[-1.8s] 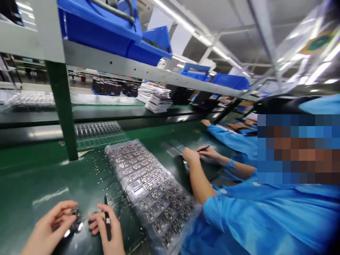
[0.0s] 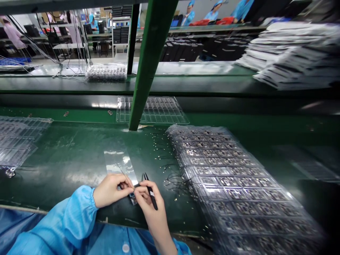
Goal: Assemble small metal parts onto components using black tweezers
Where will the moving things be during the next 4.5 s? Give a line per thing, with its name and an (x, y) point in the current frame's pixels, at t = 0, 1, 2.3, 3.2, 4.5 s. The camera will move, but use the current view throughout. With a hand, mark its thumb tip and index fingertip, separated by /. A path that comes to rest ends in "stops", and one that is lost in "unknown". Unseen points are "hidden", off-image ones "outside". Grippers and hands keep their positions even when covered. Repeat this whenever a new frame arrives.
black tweezers: (151, 192) (155, 203) (137, 198) (153, 193) (151, 193)
small circuit board with thin wire: (133, 196) (106, 204) (114, 213) (125, 199) (125, 199)
left hand: (131, 189)/(133, 190) (108, 194)/(107, 199) (116, 210)/(114, 214) (128, 191)/(125, 193) (128, 190)/(126, 193)
right hand: (136, 190)/(141, 186) (148, 198)/(140, 194) (125, 198)/(129, 204) (142, 188)/(143, 195) (139, 188)/(141, 195)

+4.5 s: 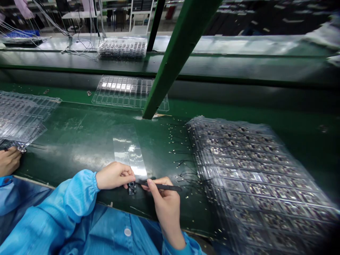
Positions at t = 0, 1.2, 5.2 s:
black tweezers: (161, 186) (154, 183) hidden
small circuit board with thin wire: (132, 188) (134, 186) (121, 95)
left hand: (136, 179)/(133, 181) (137, 181)/(135, 181) (184, 195)/(192, 190)
right hand: (148, 180)/(149, 186) (139, 183)/(142, 178) unknown

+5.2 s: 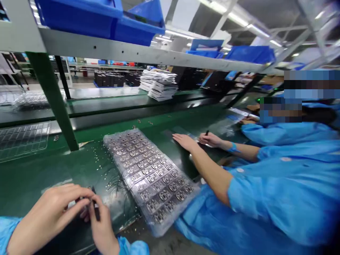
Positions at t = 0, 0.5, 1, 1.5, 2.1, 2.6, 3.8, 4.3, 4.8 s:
black tweezers: hidden (86, 201) (86, 208) (86, 207) (87, 206) (90, 205) (89, 206) (88, 206) (79, 218)
small circuit board with thin wire: hidden (66, 216) (70, 219) (71, 222) (71, 221) (73, 219) (72, 217) (68, 216) (54, 226)
left hand: (85, 202)/(93, 194) (69, 213)/(68, 208) (71, 210)/(74, 211) (71, 210)/(72, 212) (70, 210)/(72, 212) (70, 211)/(73, 212) (72, 211)/(73, 217) unknown

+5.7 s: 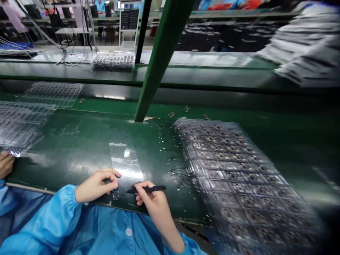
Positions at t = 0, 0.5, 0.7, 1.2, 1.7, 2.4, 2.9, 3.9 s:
black tweezers: (148, 189) (142, 189) (142, 189) (141, 188) (158, 187) (156, 183) stops
small circuit board with thin wire: (114, 192) (118, 194) (117, 194) (118, 194) (124, 190) (130, 188) stops
left hand: (118, 185)/(115, 190) (120, 187)/(118, 191) (120, 187)/(119, 191) (119, 187)/(118, 191) (127, 183)/(125, 185) (133, 179)/(130, 184) stops
right hand: (136, 185)/(136, 190) (131, 187)/(137, 191) (131, 187)/(136, 192) (130, 186)/(136, 192) (149, 183)/(151, 187) (144, 179)/(147, 183) stops

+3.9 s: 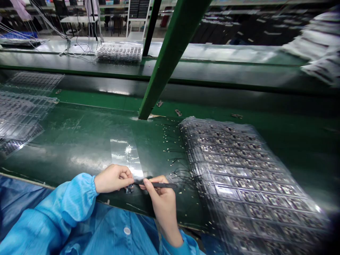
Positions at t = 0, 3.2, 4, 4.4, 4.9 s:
black tweezers: (157, 185) (158, 183) (150, 187) (151, 188) (157, 191)
small circuit board with thin wire: (129, 188) hidden hidden (134, 108) (134, 108)
small circuit board with thin wire: hidden (125, 132) (131, 195) (129, 194) (111, 188)
left hand: (133, 181)/(130, 184) (124, 126)/(124, 128) (133, 181)/(133, 182) (131, 183)/(133, 183) (116, 177)/(117, 180)
right hand: (144, 179)/(148, 184) (151, 178)/(151, 169) (132, 188)/(139, 181) (134, 187)/(140, 183) (154, 187)/(145, 177)

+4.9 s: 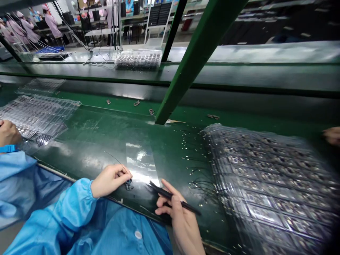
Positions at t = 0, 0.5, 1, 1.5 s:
black tweezers: (174, 198) (158, 198) (154, 195) (153, 195)
small circuit board with thin wire: (129, 184) (129, 197) stops
left hand: (131, 177)/(131, 181) (131, 190)/(131, 195) stops
right hand: (171, 193)/(161, 182) (144, 193)/(146, 198) stops

